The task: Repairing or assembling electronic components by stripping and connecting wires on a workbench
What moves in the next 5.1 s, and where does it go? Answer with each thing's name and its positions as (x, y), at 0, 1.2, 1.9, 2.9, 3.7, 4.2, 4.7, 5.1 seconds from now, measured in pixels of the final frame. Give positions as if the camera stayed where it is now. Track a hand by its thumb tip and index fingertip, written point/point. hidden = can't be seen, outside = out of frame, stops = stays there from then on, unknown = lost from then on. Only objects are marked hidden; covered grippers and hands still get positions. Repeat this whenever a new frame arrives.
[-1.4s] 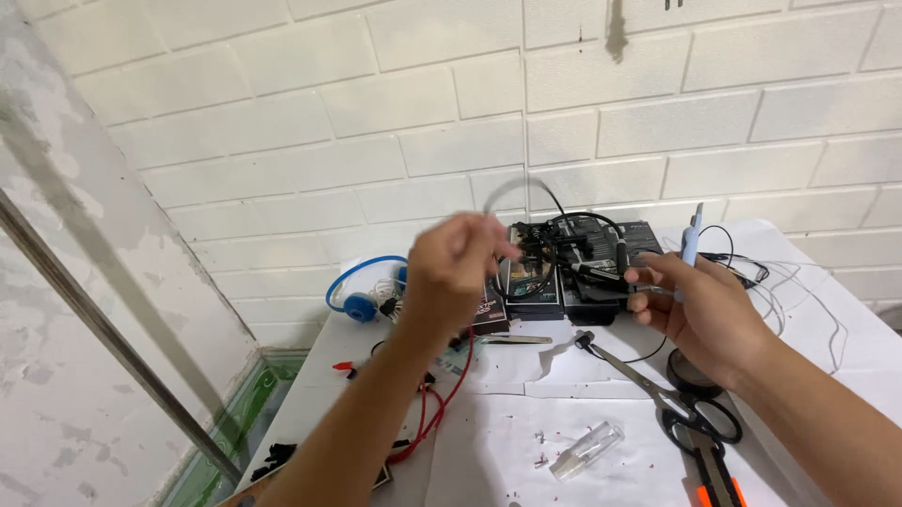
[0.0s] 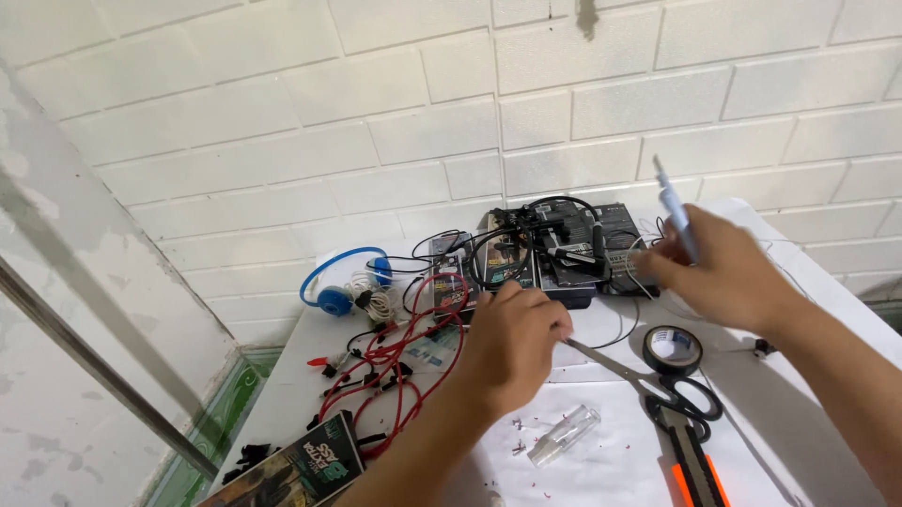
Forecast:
light blue craft knife: (674, 208) (702, 200) (691, 221) (605, 237) (653, 257) (647, 244) (704, 203) (740, 209)
black wired earphones: (620, 327) (671, 245) (671, 255) (589, 346) (585, 316) (590, 324) (585, 296) (549, 343)
left hand: (559, 326)/(565, 337) (354, 279)/(382, 260) (486, 284)/(472, 263) (577, 371)/(574, 327) (465, 310)/(478, 349) (577, 366)/(560, 335) (477, 301)/(495, 319) (419, 301)/(407, 355)
right hand: (640, 262)/(673, 255) (664, 248)/(700, 244) (664, 280)/(696, 262) (583, 264)/(582, 316) (620, 290)/(667, 297) (637, 302)/(660, 287) (649, 225)/(704, 245) (694, 242)/(731, 255)

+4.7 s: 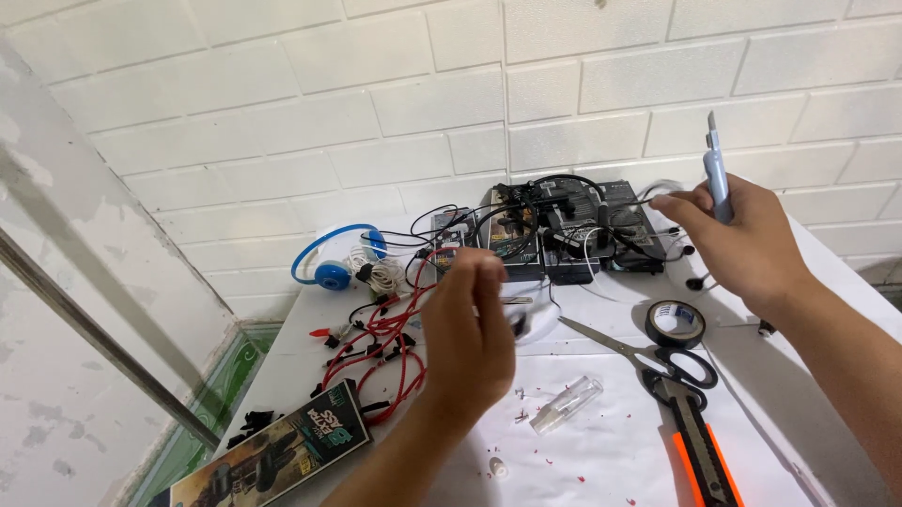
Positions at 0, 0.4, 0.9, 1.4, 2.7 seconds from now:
light blue craft knife: (716, 175) (749, 184) (672, 197) (651, 217) (582, 258)
black wired earphones: (592, 268) (556, 312) (579, 291) (598, 285) (565, 403)
left hand: (485, 268)/(502, 287) (426, 268)/(413, 321) (574, 317)/(544, 273) (564, 304)/(552, 294) (464, 308)/(482, 285)
right hand: (658, 198)/(714, 218) (701, 218)/(738, 231) (651, 237)/(682, 229) (646, 275)/(655, 257) (578, 308)/(594, 299)

